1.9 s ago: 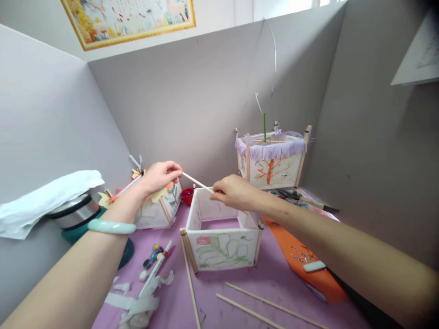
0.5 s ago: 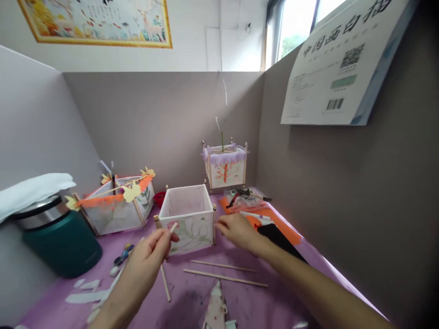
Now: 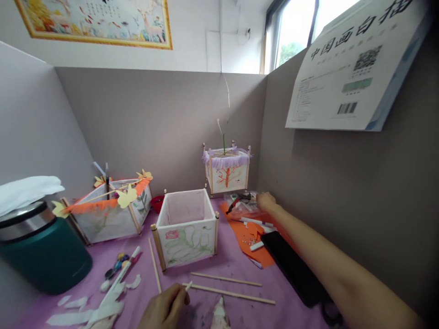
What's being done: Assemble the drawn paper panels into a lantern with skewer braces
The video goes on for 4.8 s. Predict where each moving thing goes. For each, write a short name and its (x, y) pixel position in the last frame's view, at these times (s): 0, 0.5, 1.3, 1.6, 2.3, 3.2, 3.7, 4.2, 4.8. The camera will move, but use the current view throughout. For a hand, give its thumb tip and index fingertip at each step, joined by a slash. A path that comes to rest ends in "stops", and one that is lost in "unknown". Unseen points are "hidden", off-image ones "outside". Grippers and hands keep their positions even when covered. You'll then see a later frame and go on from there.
wooden skewer: (184, 292) (183, 289) outside outside outside outside outside outside outside
red-handled pruning shears: (244, 199) (256, 227) (231, 279) (230, 271) (192, 305) (195, 287) (172, 305) (171, 301) (169, 306)
left hand: (184, 287)/(187, 307) (190, 282)/(195, 300) outside/(234, 328) (186, 298)/(195, 301) (165, 289)/(173, 296) (173, 266)/(174, 285) (150, 280)/(150, 303) (147, 287)/(150, 293) (148, 283)/(152, 301)
right hand: (255, 202)/(257, 198) (286, 222)/(285, 222) (231, 290)/(208, 266) (210, 292)/(208, 256) outside/(194, 291) (200, 308)/(200, 306) (179, 324)/(170, 319) (187, 325)/(171, 317) outside/(170, 320)

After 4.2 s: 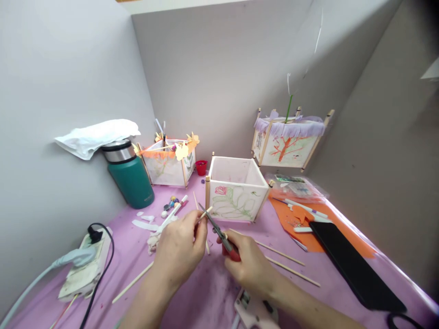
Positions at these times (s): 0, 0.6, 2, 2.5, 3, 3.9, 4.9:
wooden skewer: (165, 253) (168, 256) (187, 229) (185, 213) (194, 228) (203, 230) (248, 149)
red-handled pruning shears: (224, 238) (225, 238) (306, 205) (296, 188) (288, 210) (274, 222) (274, 222)
left hand: (203, 220)/(204, 226) (205, 218)/(206, 232) (203, 217)/(206, 221) (190, 207)/(196, 207) (204, 212)/(202, 218) (209, 217)/(207, 219) (210, 202)/(210, 200)
right hand: (232, 261)/(219, 250) (226, 260)/(219, 251) (284, 221)/(280, 192) (283, 203)/(296, 197) (266, 211)/(280, 204) (283, 197)/(284, 195) (247, 150)/(247, 154)

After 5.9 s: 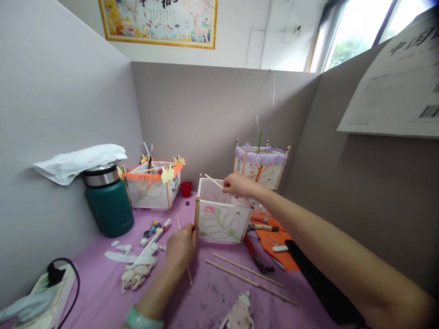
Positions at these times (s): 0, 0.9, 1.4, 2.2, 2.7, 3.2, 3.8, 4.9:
left hand: (195, 230)/(194, 235) (193, 235)/(191, 240) (193, 235)/(192, 238) (216, 192)/(222, 190) (217, 190)/(219, 191) (217, 189)/(218, 191) (217, 190)/(218, 191) (198, 174)/(198, 172)
right hand: (225, 191)/(226, 193) (224, 196)/(225, 198) (223, 194)/(224, 195) (222, 195)/(224, 196) (256, 192)/(252, 201) (248, 207)/(246, 203) (248, 207)/(246, 205) (245, 204)/(242, 205)

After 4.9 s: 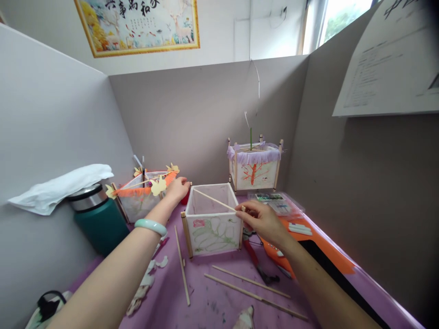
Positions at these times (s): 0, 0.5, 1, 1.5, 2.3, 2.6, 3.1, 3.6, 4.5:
wooden skewer: (214, 200) (214, 200) (216, 200) (216, 200) (218, 200) (215, 192) (176, 202) (182, 284) (202, 323)
pink hot glue gun: (245, 320) (245, 320) (245, 320) (245, 320) (245, 320) (245, 320) (245, 320) outside (257, 275)
left hand: (189, 182)/(190, 180) (197, 194)/(199, 181) (198, 191)/(198, 185) (198, 192)/(198, 185) (212, 198)/(215, 201) (211, 191)/(212, 196) (181, 202)/(187, 205) (183, 272)/(188, 264) (209, 309)/(215, 306)
right hand: (237, 212)/(235, 212) (238, 212)/(236, 212) (239, 212)/(235, 212) (238, 212)/(235, 211) (238, 212)/(235, 209) (239, 212)/(236, 208) (247, 233)/(252, 238) outside (240, 296)/(235, 309)

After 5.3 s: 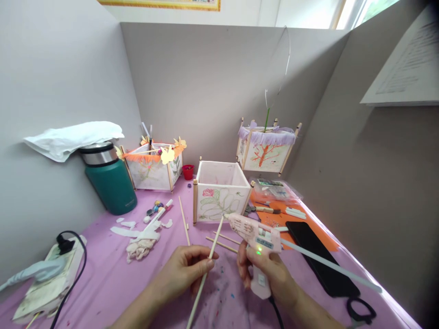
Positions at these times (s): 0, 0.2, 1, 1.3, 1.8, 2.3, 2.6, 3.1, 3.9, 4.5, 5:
wooden skewer: (206, 270) (206, 270) (205, 268) (204, 269) (203, 268) (203, 269) (190, 247) (172, 230) (170, 229) stops
pink hot glue gun: (258, 239) (259, 239) (258, 239) (258, 239) (259, 240) (257, 241) (254, 248) (239, 270) stops
left hand: (216, 261)/(217, 259) (215, 260)/(216, 259) (212, 255)/(218, 255) (211, 254)/(218, 255) (210, 256)/(221, 256) (209, 255)/(220, 257) (189, 230)/(197, 228) (168, 219)/(171, 218) (167, 219)/(169, 221) (168, 219)/(169, 224) (166, 218)/(167, 225)
right hand: (245, 248)/(241, 262) (245, 248)/(243, 263) (246, 250)/(243, 264) (245, 250)/(243, 264) (245, 251)/(242, 265) (244, 251)/(241, 263) (240, 263)/(239, 275) (227, 297)/(234, 319) (224, 291)/(233, 316) (223, 289)/(234, 314) (223, 289)/(233, 309)

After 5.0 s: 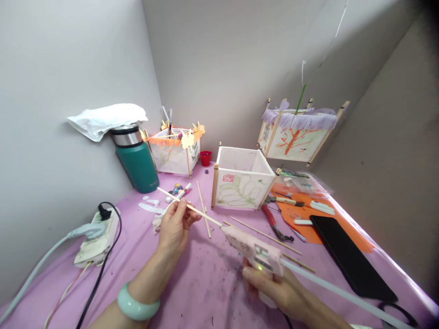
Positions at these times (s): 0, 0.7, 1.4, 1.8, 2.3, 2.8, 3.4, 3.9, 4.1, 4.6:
wooden skewer: (189, 207) (189, 207) (189, 208) (191, 208) (193, 208) (193, 208) (193, 208) (204, 154) (236, 127) (251, 145)
pink hot glue gun: (257, 251) (257, 252) (259, 252) (260, 253) (260, 254) (261, 255) (242, 264) (233, 250) stops
left hand: (189, 198)/(189, 205) (189, 198)/(188, 205) (187, 198)/(186, 206) (190, 200)/(190, 206) (191, 201)/(192, 205) (192, 202)/(193, 205) (190, 200)/(191, 204) (208, 141)/(208, 146) (241, 120)/(237, 128) (255, 138)/(250, 142)
right hand: (244, 269)/(252, 288) (244, 268)/(248, 279) unknown

